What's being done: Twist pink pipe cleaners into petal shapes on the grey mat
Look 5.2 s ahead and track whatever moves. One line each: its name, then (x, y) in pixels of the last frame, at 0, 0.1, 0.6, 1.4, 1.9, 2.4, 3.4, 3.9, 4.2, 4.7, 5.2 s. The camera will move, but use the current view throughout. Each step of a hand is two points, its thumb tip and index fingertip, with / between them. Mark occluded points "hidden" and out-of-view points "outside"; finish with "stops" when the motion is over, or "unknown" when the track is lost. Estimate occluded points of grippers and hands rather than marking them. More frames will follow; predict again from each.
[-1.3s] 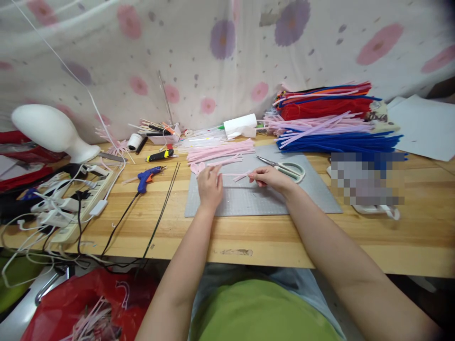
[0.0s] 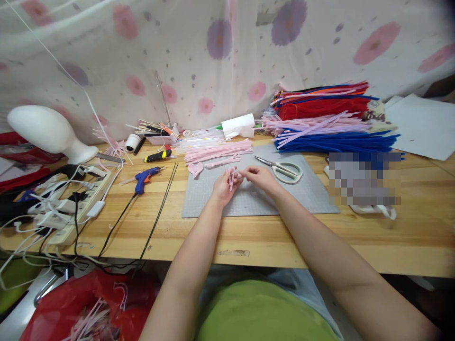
pink pipe cleaner: (233, 177) (234, 179) (238, 179) (243, 182) (245, 180) (245, 178) (240, 176) stops
pink pipe cleaner: hidden hidden hidden hidden hidden hidden hidden hidden (225, 160) (224, 161) (215, 154)
left hand: (229, 169)/(236, 168) (232, 172)/(239, 172) (238, 175)/(248, 182) (246, 181)/(251, 183) (247, 181)/(250, 185) (247, 180)/(250, 184) (239, 178)/(242, 182) (236, 178)/(233, 176) (223, 163)/(221, 159) (218, 163)/(220, 161) (214, 161)/(216, 160)
right hand: (238, 172)/(241, 178) (241, 169)/(241, 172) (237, 170)/(241, 175) (243, 169)/(235, 175) (246, 167)/(239, 173) (244, 169)/(241, 172) (248, 161)/(243, 161) (255, 160)/(252, 163) (253, 161)/(250, 164) (252, 162)/(250, 166) (255, 162)/(252, 160)

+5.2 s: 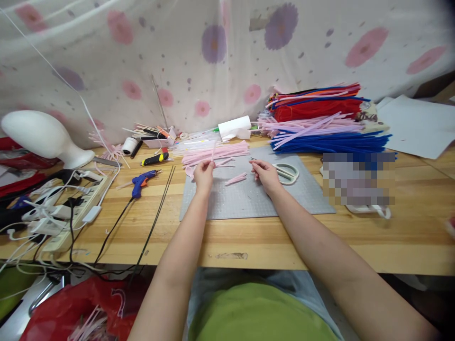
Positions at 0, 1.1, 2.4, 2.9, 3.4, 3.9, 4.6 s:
pink pipe cleaner: (213, 156) (225, 182) (234, 177) (234, 176) (235, 176) (236, 177) (241, 178)
left hand: (211, 164)/(213, 162) (223, 177)/(223, 175) (232, 177)/(231, 179) (239, 183)/(240, 188) (239, 183)/(241, 188) (239, 187)/(240, 190) (243, 188)/(243, 193)
right hand: (252, 163)/(249, 162) (232, 176)/(234, 179) (233, 178)/(236, 178) (232, 177)/(236, 178) (234, 175)/(238, 177) (236, 180)/(229, 176) (241, 169)/(239, 170)

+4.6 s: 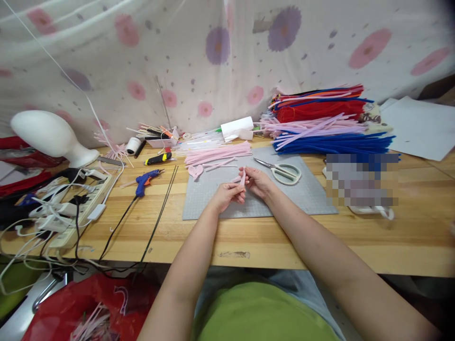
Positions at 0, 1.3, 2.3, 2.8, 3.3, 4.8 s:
pink pipe cleaner: (235, 178) (235, 178) (235, 178) (235, 178) (238, 177) (240, 169)
pink pipe cleaner: (243, 178) (245, 178) (244, 186) (226, 180) (221, 175) (218, 173)
left hand: (246, 188)/(245, 192) (249, 187)/(247, 192) (247, 193)/(243, 197) (219, 172)/(222, 170) (225, 174)/(228, 175) (224, 176)/(220, 177)
right hand: (244, 168)/(241, 170) (245, 169)/(243, 169) (248, 175)/(246, 178) (233, 188)/(235, 193) (245, 173)/(242, 172) (249, 166)/(249, 166)

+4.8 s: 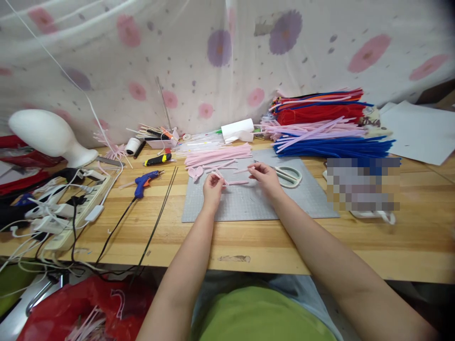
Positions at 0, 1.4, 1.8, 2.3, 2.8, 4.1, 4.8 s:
pink pipe cleaner: (241, 171) (233, 178) (233, 179) (224, 175) (221, 178) (220, 179) (234, 177)
pink pipe cleaner: (218, 175) (231, 180) (232, 181) (222, 174) (219, 176) (216, 177) (233, 180)
left hand: (224, 178)/(221, 179) (232, 179)/(230, 180) (233, 178)/(231, 179) (223, 170)/(220, 173) (215, 170)/(212, 173) (209, 169)/(213, 170) (235, 180)/(236, 183)
right hand: (249, 169)/(249, 168) (239, 179)/(232, 175) (238, 179)/(233, 174) (228, 185)/(226, 173) (230, 189)/(230, 194) (226, 187)/(227, 194) (237, 172)/(237, 176)

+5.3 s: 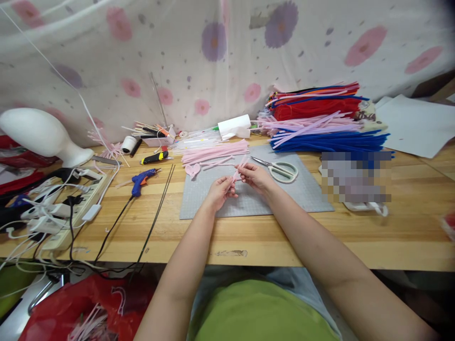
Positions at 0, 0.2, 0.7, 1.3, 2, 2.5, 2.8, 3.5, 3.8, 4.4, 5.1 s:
pink pipe cleaner: (237, 175) (236, 180) (234, 180) (234, 178) (239, 178) (239, 175) (240, 174) (235, 173) (223, 175) (223, 177) (227, 180)
pink pipe cleaner: (235, 178) (234, 183) (232, 185) (231, 183) (237, 183) (237, 180) (238, 180) (234, 176) (225, 183) (225, 184) (228, 188)
left hand: (235, 178)/(235, 182) (240, 181)/(237, 183) (236, 180)/(236, 185) (234, 178)/(238, 184) (239, 177)/(241, 181) (238, 178)/(240, 181) (238, 177)/(240, 181) (236, 173)/(238, 176) (223, 172)/(225, 172) (228, 173)/(228, 172) (235, 176)/(235, 178)
right hand: (237, 169)/(238, 169) (237, 169)/(242, 172) (236, 170)/(238, 172) (235, 169)/(236, 172) (243, 162)/(248, 165) (243, 160)/(246, 163) (244, 159)/(249, 164) (234, 165)/(237, 170) (241, 179)/(241, 178) (241, 172)/(242, 170) (236, 171)/(235, 165)

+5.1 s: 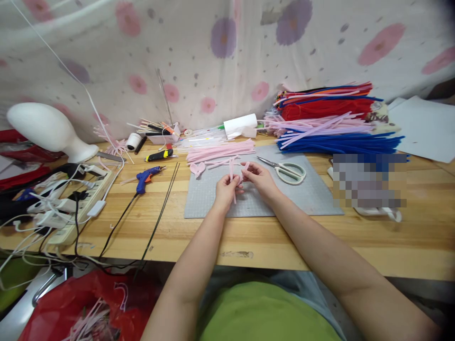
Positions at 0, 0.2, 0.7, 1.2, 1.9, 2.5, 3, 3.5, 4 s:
pink pipe cleaner: (240, 172) (240, 171) (236, 173) (247, 170) (243, 174) (241, 189) (244, 188) (247, 179) (247, 183)
pink pipe cleaner: (232, 180) (235, 175) (233, 174) (241, 173) (241, 176) (239, 191) (243, 191) (246, 184) (246, 187)
pink pipe cleaner: (234, 188) (235, 180) (232, 179) (239, 175) (239, 178) (239, 195) (242, 195) (245, 188) (246, 192)
right hand: (242, 171)/(241, 164) (241, 173)/(243, 164) (249, 169)/(249, 159) (259, 162)/(264, 157) (250, 171)/(252, 165) (244, 177)/(242, 172) (247, 167)/(248, 170) (253, 160)/(256, 162) (249, 171)/(250, 170)

